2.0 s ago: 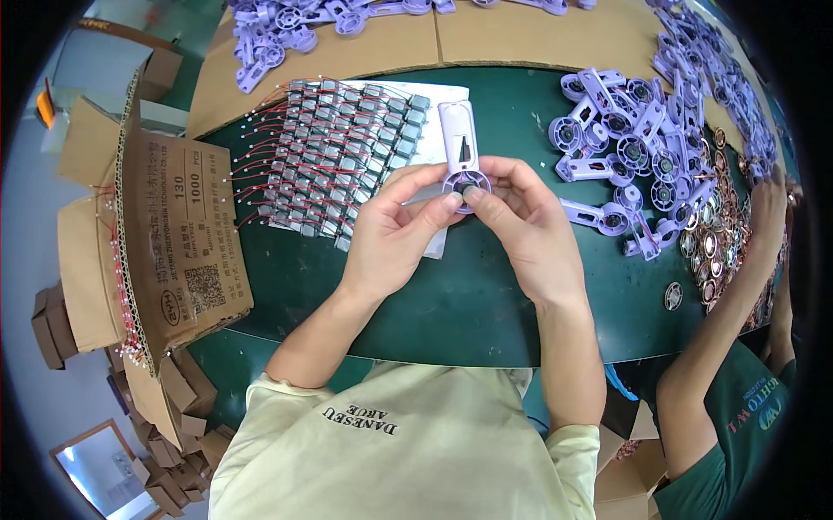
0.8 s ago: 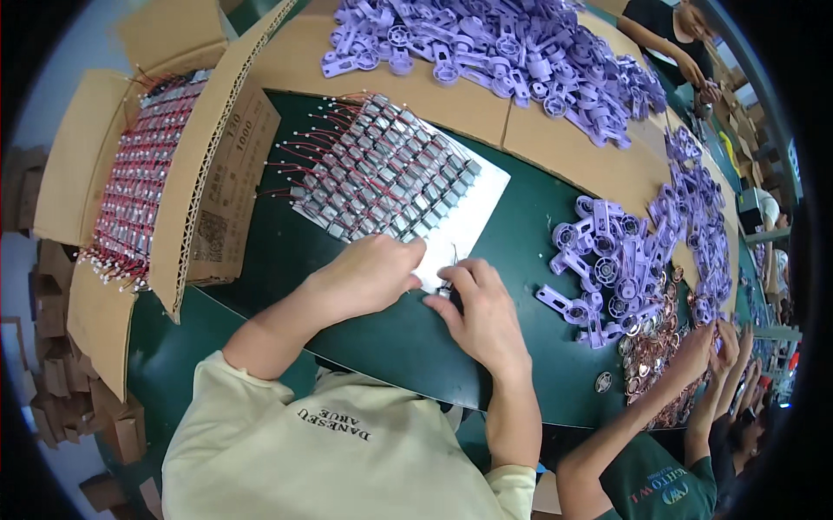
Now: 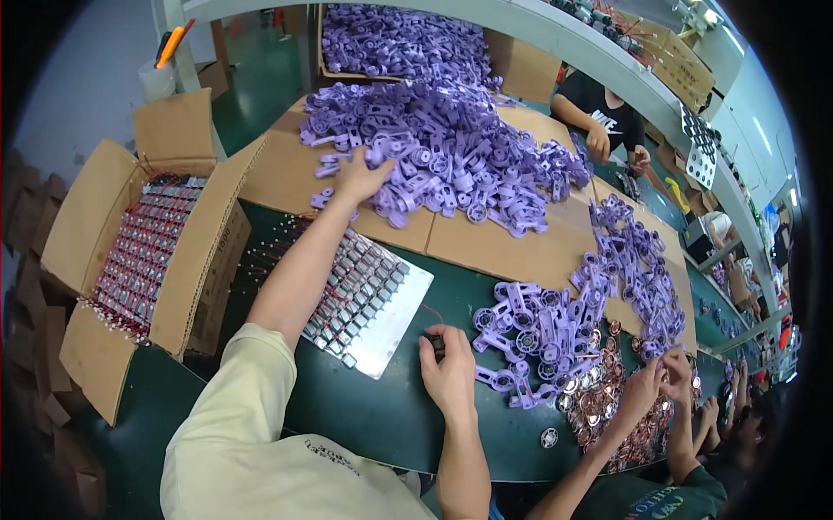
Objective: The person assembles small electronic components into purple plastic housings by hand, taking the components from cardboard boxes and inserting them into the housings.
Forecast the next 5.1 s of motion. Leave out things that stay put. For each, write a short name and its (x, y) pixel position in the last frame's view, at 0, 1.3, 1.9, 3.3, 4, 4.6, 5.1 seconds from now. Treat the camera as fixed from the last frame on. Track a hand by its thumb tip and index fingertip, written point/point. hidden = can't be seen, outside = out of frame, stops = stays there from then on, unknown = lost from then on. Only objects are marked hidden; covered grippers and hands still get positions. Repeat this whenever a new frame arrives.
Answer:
purple plastic housing: hidden (419, 318) (412, 322) (391, 307) (406, 322) (394, 319) (397, 317)
small motor with wires: (436, 346) (429, 356) (434, 365) (421, 355) (420, 344) (400, 338) (402, 339)
left hand: (395, 167)/(364, 149) (394, 332)/(391, 310) (402, 339)/(409, 323) (388, 316)/(391, 306) (404, 344)/(410, 324) stops
right hand: (429, 343)/(434, 335) (409, 344)/(410, 339) (415, 347)/(420, 351) (410, 355)/(418, 343) (411, 353)/(424, 337) stops

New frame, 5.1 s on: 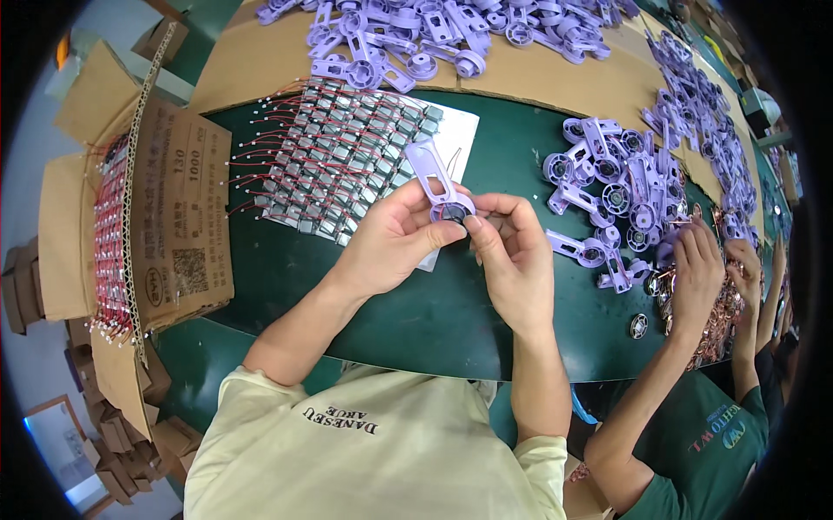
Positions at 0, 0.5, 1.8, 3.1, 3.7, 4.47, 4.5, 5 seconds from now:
purple plastic housing: (439, 183) (449, 181) (467, 195) (466, 177) hidden hidden hidden hidden
small motor with wires: (453, 213) (459, 212) (470, 227) (474, 208) hidden hidden hidden hidden
purple plastic housing: hidden hidden hidden hidden hidden (421, 152) (435, 169) (436, 171)
small motor with wires: hidden hidden hidden hidden (401, 249) (459, 248) (461, 247) (501, 246)
left hand: (456, 216)/(463, 192) (459, 230)/(464, 188) (468, 242)/(463, 212) (470, 228)/(469, 197) (371, 81)/(357, 51) (407, 190)/(429, 158) (416, 200)/(446, 175) (421, 193)/(444, 174)
right hand: (471, 222)/(476, 207) (481, 216)/(479, 201) (478, 219)/(479, 206) (477, 214)/(484, 196) (403, 259)/(401, 235) (488, 207)/(478, 207) (490, 207)/(479, 207) (469, 220)/(477, 220)

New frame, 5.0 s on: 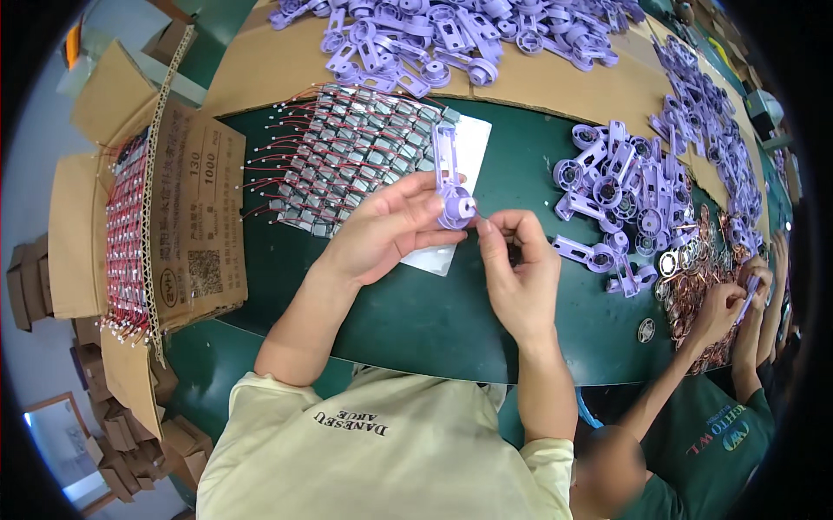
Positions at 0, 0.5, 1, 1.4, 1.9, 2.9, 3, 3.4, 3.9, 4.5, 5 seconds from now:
purple plastic housing: (450, 178) (453, 191) (465, 197) (464, 197) (465, 203) (460, 191) (467, 188) (450, 196) (469, 200) (480, 203) (470, 199)
small motor with wires: (513, 252) (509, 261) (509, 256) (509, 256) (509, 255) (477, 220) (480, 224) (464, 231) (482, 227) stops
left hand: (437, 199)/(457, 181) (458, 212)/(467, 189) (460, 219)/(465, 191) (468, 228)/(463, 192) (470, 224)/(472, 207) (457, 223)/(464, 202) (463, 223)/(468, 205) (464, 219)/(469, 197) (473, 237)/(480, 209) (476, 244)/(474, 223) (469, 244)/(469, 219)
right hand: (482, 226)/(490, 227) (480, 237)/(488, 241) (484, 232)/(494, 238) (482, 235)/(493, 238) (484, 232)/(490, 227) (478, 234)/(486, 215) (489, 235)/(495, 218) (477, 235)/(482, 215) (490, 228)/(493, 206) (485, 230)/(489, 211) (483, 232)/(485, 210)

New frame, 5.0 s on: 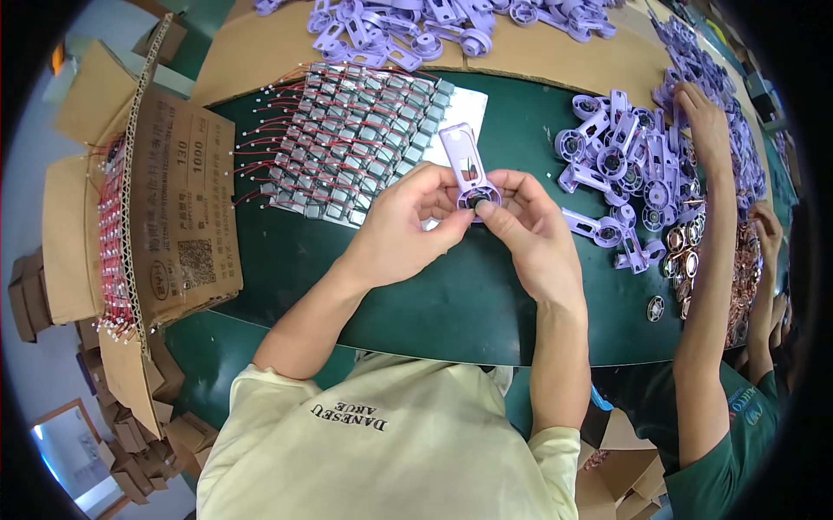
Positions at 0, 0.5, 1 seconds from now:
purple plastic housing: (469, 170) (530, 148) hidden
small motor with wires: (479, 200) (531, 181) hidden
left hand: (469, 217)/(468, 192) (509, 210)/(505, 167) (489, 59)/(466, 44)
right hand: (483, 204)/(485, 182) (536, 186)/(542, 167) (551, 178)/(559, 152)

